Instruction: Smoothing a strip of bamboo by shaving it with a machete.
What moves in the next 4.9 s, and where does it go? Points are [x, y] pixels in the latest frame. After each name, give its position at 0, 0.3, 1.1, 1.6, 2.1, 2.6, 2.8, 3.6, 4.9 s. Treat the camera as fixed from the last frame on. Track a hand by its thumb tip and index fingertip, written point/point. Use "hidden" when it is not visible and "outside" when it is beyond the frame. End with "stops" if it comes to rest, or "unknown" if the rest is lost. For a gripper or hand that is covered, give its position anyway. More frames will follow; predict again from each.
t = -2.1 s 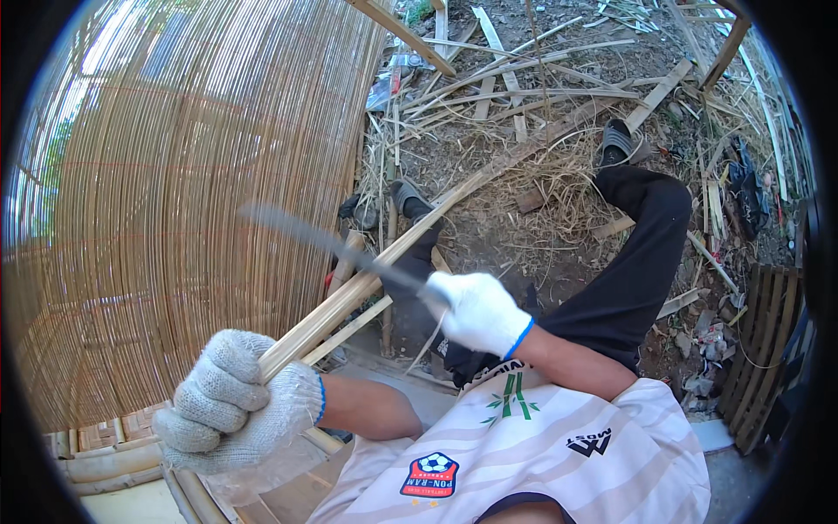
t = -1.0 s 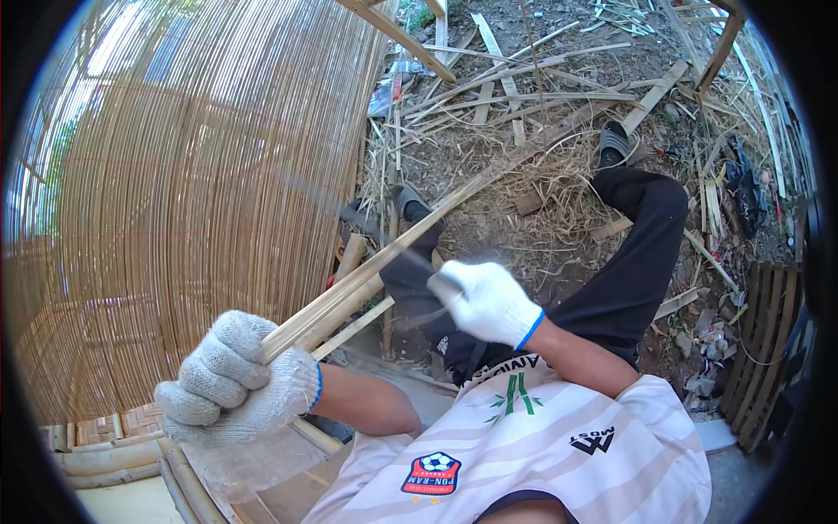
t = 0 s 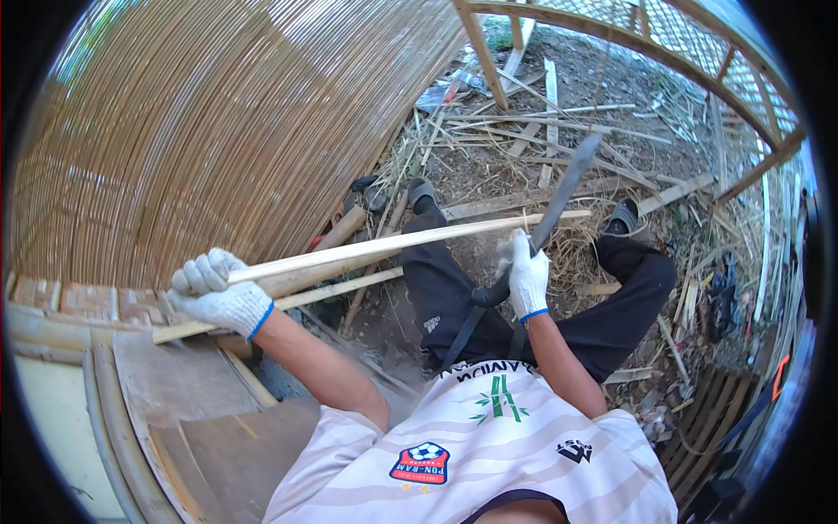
long pale bamboo strip: [399, 242] [403, 256] [585, 207] [448, 91] [373, 122] [342, 113] [286, 178] [424, 267] [435, 277]
machete with dark handle: [550, 220] [583, 221] [710, 218] [629, 177] [581, 210] [575, 245] [568, 228] [399, 233] [485, 248]
left hand: [167, 282]/[194, 296] [203, 291]/[222, 308] [468, 256]/[455, 237] [465, 196]/[481, 177] [432, 183]/[436, 160] [435, 179]/[448, 165] [337, 164]/[381, 210] [267, 385]/[362, 344] [289, 417]/[377, 365]
right hand: [519, 230]/[508, 242] [542, 223]/[541, 225] [672, 184]/[666, 177] [559, 211]/[543, 219] [548, 284]/[542, 278] [550, 288]/[542, 285] [546, 270]/[542, 264] [470, 311]/[465, 307] [493, 300]/[493, 297]

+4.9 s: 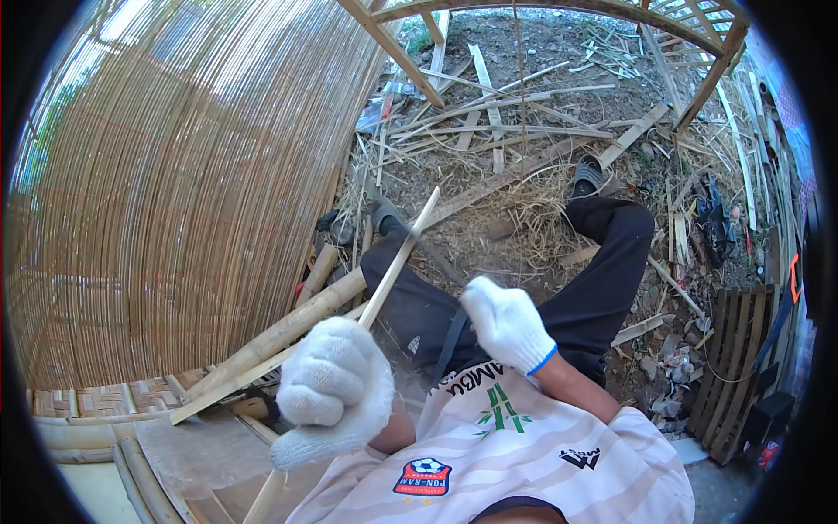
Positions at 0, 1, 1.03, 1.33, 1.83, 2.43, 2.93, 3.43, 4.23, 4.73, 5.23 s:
long pale bamboo strip: [368, 314] [360, 311] [357, 311] [343, 309] [266, 391] [249, 391] [249, 379] [247, 366] [247, 350] [240, 352] [148, 249]
machete with dark handle: [436, 258] [468, 224] [473, 239] [469, 227] [450, 225] [472, 217] [404, 237] [463, 217] [429, 230] [492, 228] [507, 227]
left hand: [270, 470]/[338, 409] [231, 433]/[310, 400] [226, 422]/[305, 397] [208, 399]/[290, 388] [234, 355]/[313, 351] [223, 357]/[301, 356] [224, 347]/[295, 347] [223, 334]/[288, 337] [228, 313]/[287, 325] [246, 298]/[306, 304] [244, 292]/[251, 276]
right hand: [459, 308]/[459, 303] [482, 274]/[476, 270] [478, 279]/[472, 274] [487, 259]/[472, 292] [467, 267]/[468, 276] [482, 255]/[481, 267] [455, 284]/[456, 285] [475, 254]/[476, 266] [466, 269]/[469, 270] [503, 249]/[503, 245] [508, 241]/[507, 268]

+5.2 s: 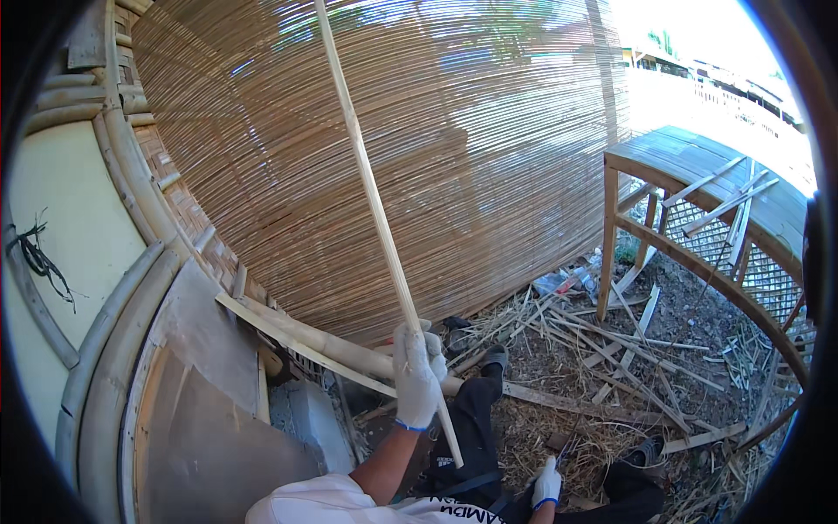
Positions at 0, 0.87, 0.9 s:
long pale bamboo strip: [384, 229] [529, 292] [522, 309]
machete with dark handle: [566, 445] [542, 445] [540, 444]
left hand: [414, 330]/[424, 325] [508, 377]/[520, 374] [500, 401]/[509, 402]
right hand: [556, 455]/[537, 471] [537, 451]/[526, 468] [535, 449]/[524, 466]

